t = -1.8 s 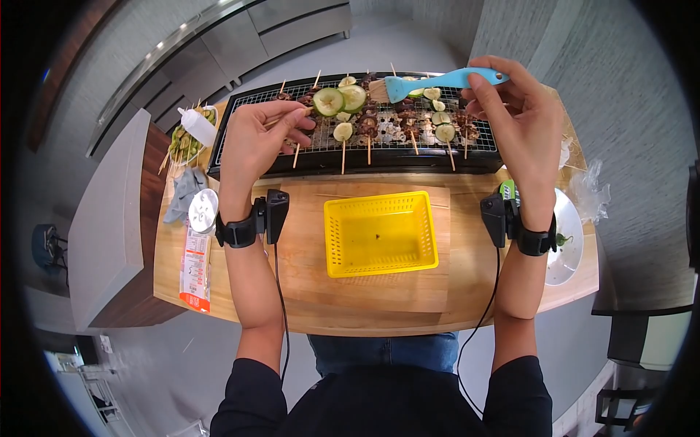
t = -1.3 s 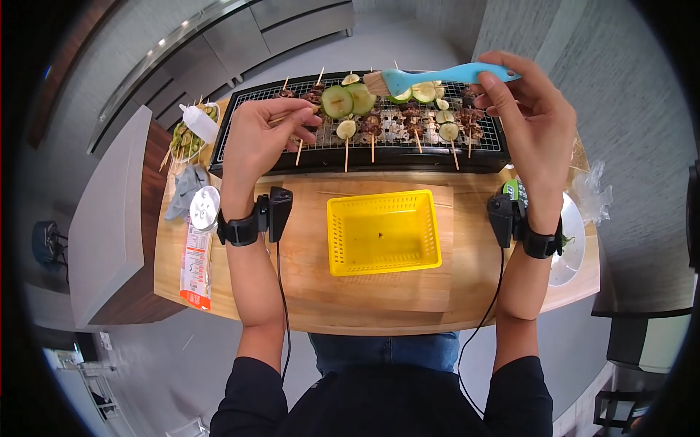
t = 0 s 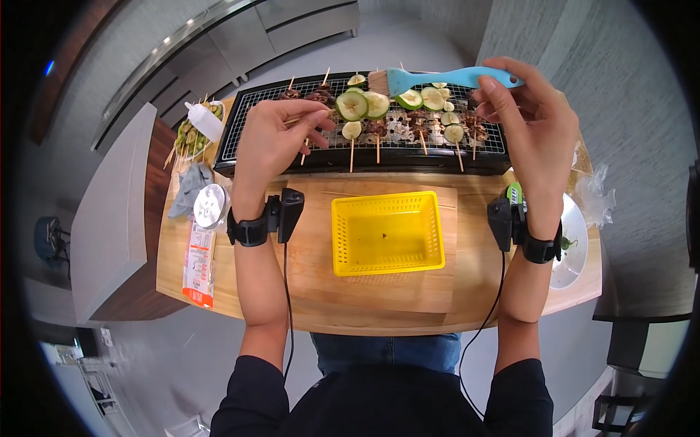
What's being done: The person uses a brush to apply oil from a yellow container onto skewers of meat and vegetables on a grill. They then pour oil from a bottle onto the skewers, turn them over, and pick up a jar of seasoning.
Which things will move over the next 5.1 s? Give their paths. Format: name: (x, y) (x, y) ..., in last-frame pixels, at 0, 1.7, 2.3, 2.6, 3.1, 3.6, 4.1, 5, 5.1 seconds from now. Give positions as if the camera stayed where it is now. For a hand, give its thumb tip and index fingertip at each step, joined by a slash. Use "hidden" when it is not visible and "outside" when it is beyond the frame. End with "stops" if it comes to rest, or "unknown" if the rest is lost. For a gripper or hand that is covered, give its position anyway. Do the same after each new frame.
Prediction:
blue basting brush: (443, 78) hidden (434, 86) (436, 85) (464, 71) (458, 76) (453, 80) (424, 109) (423, 115)
zucchini slice skewer: (393, 102) (375, 88) (386, 98) (388, 96) (381, 88) (376, 82) (274, 71) (242, 127) (248, 121)
left hand: (321, 112)/(326, 110) (311, 101)/(316, 116) (318, 104)/(324, 116) (318, 106)/(325, 117) (308, 101)/(315, 114) (302, 99)/(310, 110) (240, 104)/(251, 111) (235, 140)/(234, 153) (236, 135)/(234, 146)

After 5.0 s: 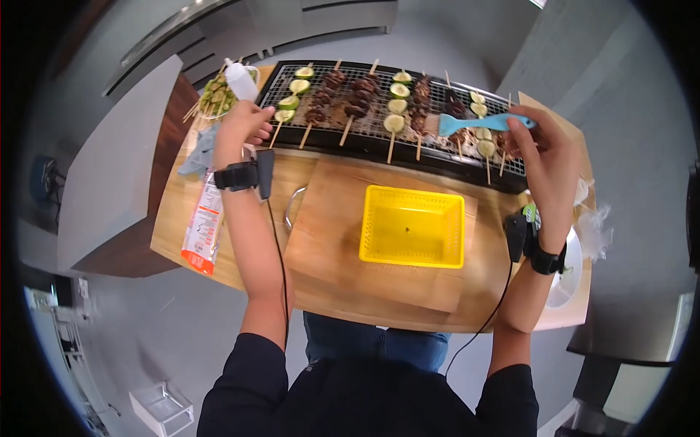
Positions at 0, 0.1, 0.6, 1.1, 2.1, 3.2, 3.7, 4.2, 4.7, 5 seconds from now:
blue basting brush: (479, 122) (477, 127) (437, 187) (434, 213) stops
translucent squeeze bottle: (582, 190) (582, 190) (582, 190) (582, 190) (579, 187) (454, 75) (563, 125) stops
left hand: (274, 107)/(267, 120) (278, 101)/(271, 113) (342, 102)/(337, 107) (406, 131)/(402, 133) (424, 119)/(423, 121) (422, 72)/(425, 74) (397, 125)/(388, 128) (390, 148)/(371, 146) (421, 160)/(405, 160) (413, 162)/(396, 159)
right hand: (516, 121)/(516, 113) (513, 125)/(511, 118) (475, 166)/(469, 162) (500, 173)/(498, 160) (569, 185)/(585, 175) (475, 120)/(477, 89) (583, 128)/(590, 127) (575, 128)/(586, 123) stops

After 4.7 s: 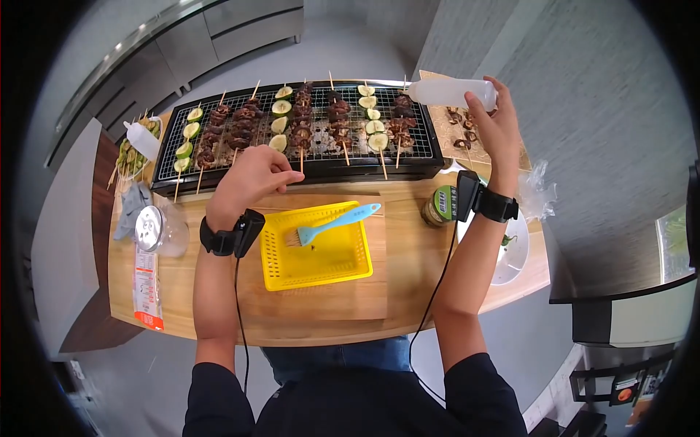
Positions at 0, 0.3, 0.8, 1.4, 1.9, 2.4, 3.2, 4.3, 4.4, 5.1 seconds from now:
translucent squeeze bottle: (450, 93) (450, 94) (453, 96) (452, 101) (452, 102) (454, 104) (449, 107) (430, 98) stops
left hand: (300, 177)/(287, 180) (293, 181)/(279, 182) (282, 173)/(268, 177) (306, 174)/(297, 178) (299, 175)/(290, 184) unknown
right hand: (467, 95)/(483, 80) (467, 94)/(484, 79) (471, 92)/(488, 78) (472, 92)/(490, 79) (472, 92)/(490, 79) (477, 91)/(495, 80) (475, 87)/(491, 79) (452, 90)/(472, 73) (449, 91)/(466, 75) (444, 92)/(462, 76)

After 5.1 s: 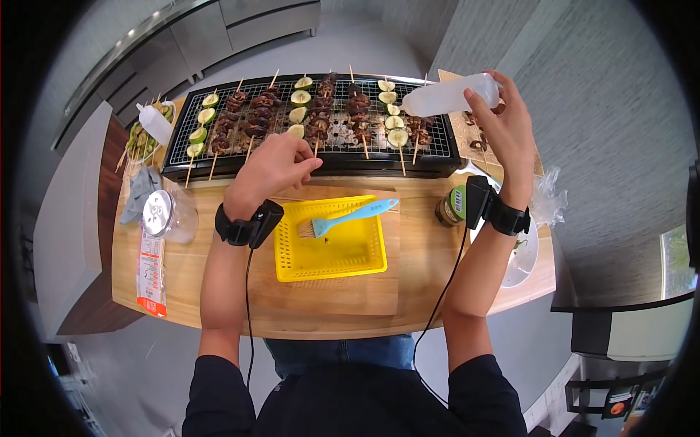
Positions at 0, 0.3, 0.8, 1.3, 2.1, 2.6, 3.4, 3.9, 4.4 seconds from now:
translucent squeeze bottle: (450, 96) (443, 96) (437, 92) (434, 90) (398, 88) (401, 88) (408, 86) (410, 90) (412, 92)
left hand: (319, 164)/(308, 169) (318, 163)/(307, 168) (317, 163)/(306, 167) (315, 165)/(307, 161) (311, 167)/(313, 158) (318, 165)/(319, 157) stops
right hand: (468, 92)/(485, 78) (463, 95)/(481, 78) (458, 96)/(475, 79) (455, 98)/(470, 80) (424, 100)/(434, 71) (426, 98)/(436, 69) (436, 92)/(449, 65) (438, 92)/(450, 65) (443, 91)/(452, 64)

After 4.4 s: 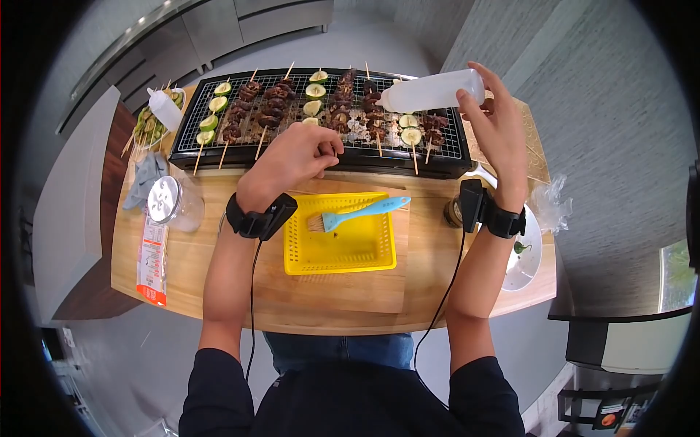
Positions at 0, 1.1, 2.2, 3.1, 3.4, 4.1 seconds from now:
translucent squeeze bottle: (431, 92) (438, 101) (398, 93) (398, 84) (395, 82) (392, 75)
right hand: (461, 94)/(471, 68) (472, 92)/(478, 69) (436, 91)/(443, 64) (431, 87)/(443, 62) (428, 87)/(441, 61) (417, 89)/(431, 61)

